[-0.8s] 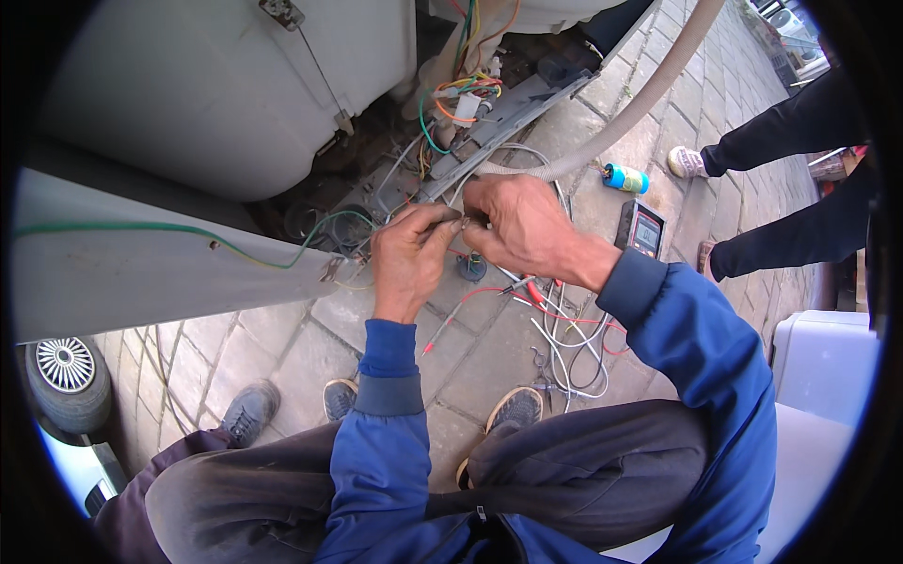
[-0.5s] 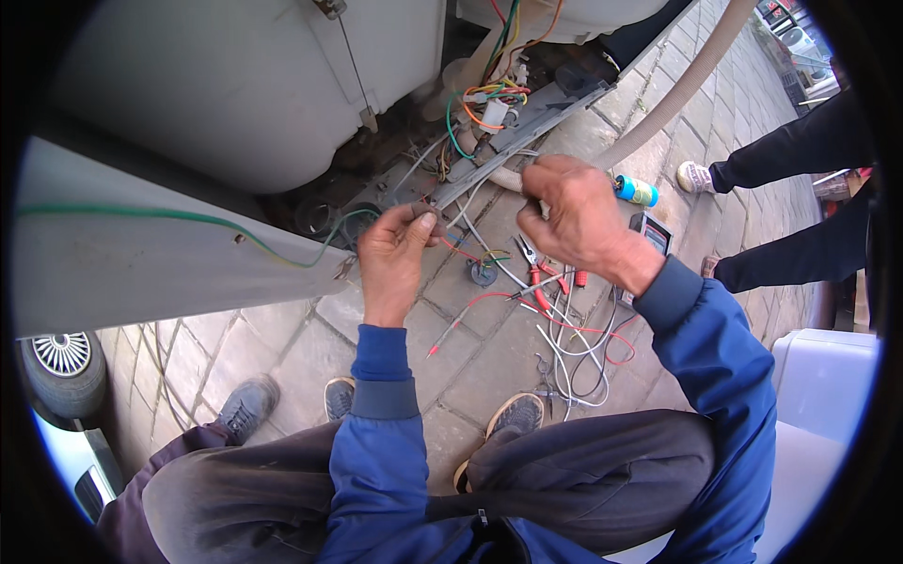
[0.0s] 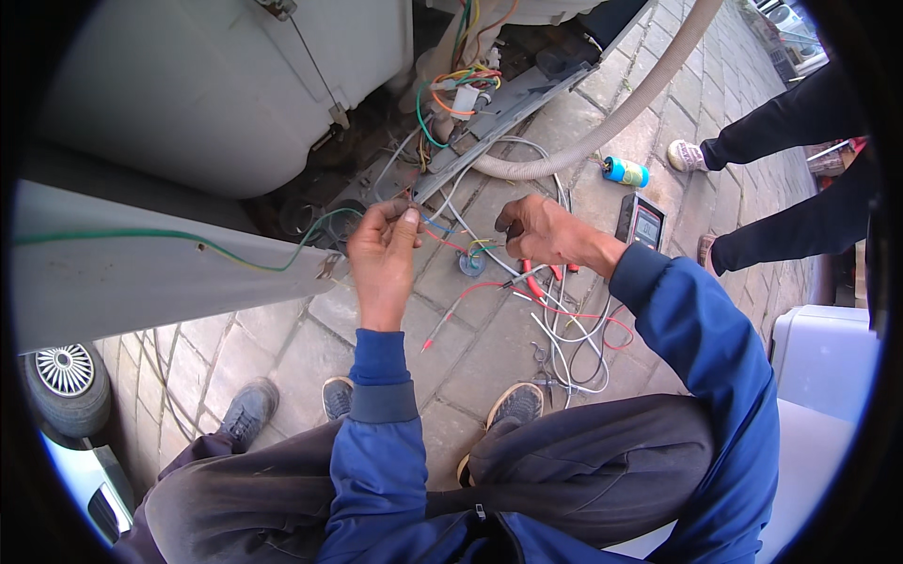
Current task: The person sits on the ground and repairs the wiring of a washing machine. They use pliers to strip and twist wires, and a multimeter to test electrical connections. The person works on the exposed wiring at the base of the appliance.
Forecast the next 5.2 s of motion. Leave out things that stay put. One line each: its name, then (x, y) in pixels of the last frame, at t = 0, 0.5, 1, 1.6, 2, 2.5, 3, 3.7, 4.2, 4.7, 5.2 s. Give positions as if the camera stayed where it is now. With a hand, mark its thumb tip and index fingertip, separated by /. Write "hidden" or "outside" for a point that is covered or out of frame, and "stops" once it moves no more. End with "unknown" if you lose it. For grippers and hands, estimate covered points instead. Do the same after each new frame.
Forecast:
grey round capacitor with coloured wires: (471, 261) (470, 260) (477, 252) (473, 253) (466, 246) (459, 249) (436, 273) (434, 278) (435, 275) (430, 275) (427, 266)
left hand: (413, 213)/(413, 207) (451, 234)/(452, 224) (451, 237)/(453, 230) (448, 225)/(449, 219) (446, 223)/(447, 218) (435, 216)/(435, 212) (416, 216)/(413, 213) (408, 221)/(408, 219) (417, 216)/(415, 214) (417, 216)/(418, 213) (404, 212)/(406, 213)
right hand: (508, 244)/(505, 233) (493, 252)/(490, 246) (487, 238)/(487, 249) (479, 214)/(481, 230) (474, 220)/(476, 239) (482, 225)/(468, 219) (427, 253)/(427, 241) (442, 268)/(446, 262) (438, 260)/(434, 237) (428, 274)/(413, 252) (412, 262)/(410, 249)

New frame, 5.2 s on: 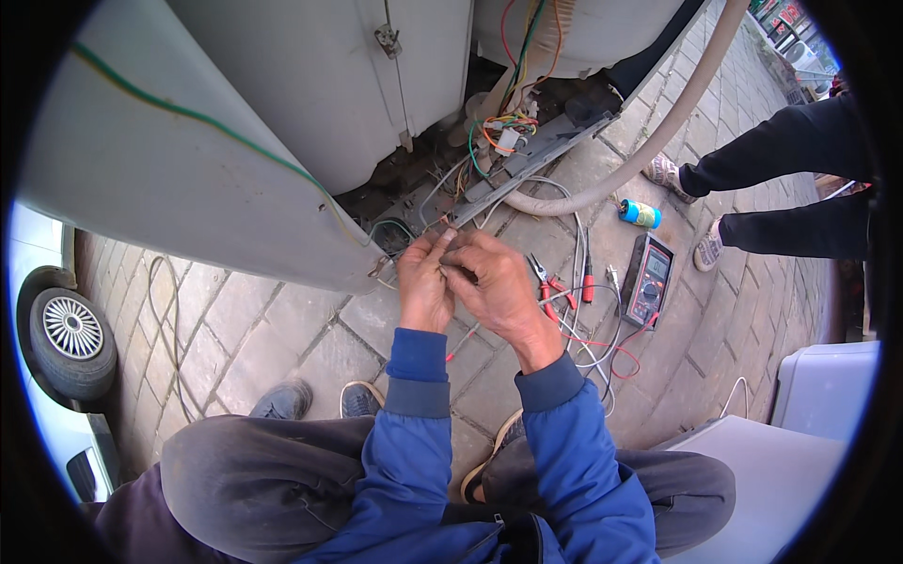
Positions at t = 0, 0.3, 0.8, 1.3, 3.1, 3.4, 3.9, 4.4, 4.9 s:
grey round capacitor with coloured wires: (463, 277) (462, 272) (482, 265) (481, 270) (479, 275) (480, 278) (476, 261) (473, 253) (479, 269)
left hand: (447, 231)/(448, 231) (454, 228)/(455, 225) (467, 243)/(468, 224) (469, 245)/(471, 234) (463, 244)/(466, 248) (473, 255)/(475, 253) (467, 243)/(471, 248) (469, 246)/(471, 247) (474, 249)/(474, 244)
right hand: (452, 271)/(451, 260) (480, 244)/(476, 244) (487, 238)/(484, 237) (482, 248)/(478, 241) (484, 251)/(481, 245) (489, 249)/(487, 259) (482, 257)/(489, 244) (481, 259)/(483, 242) (492, 257)/(492, 248)

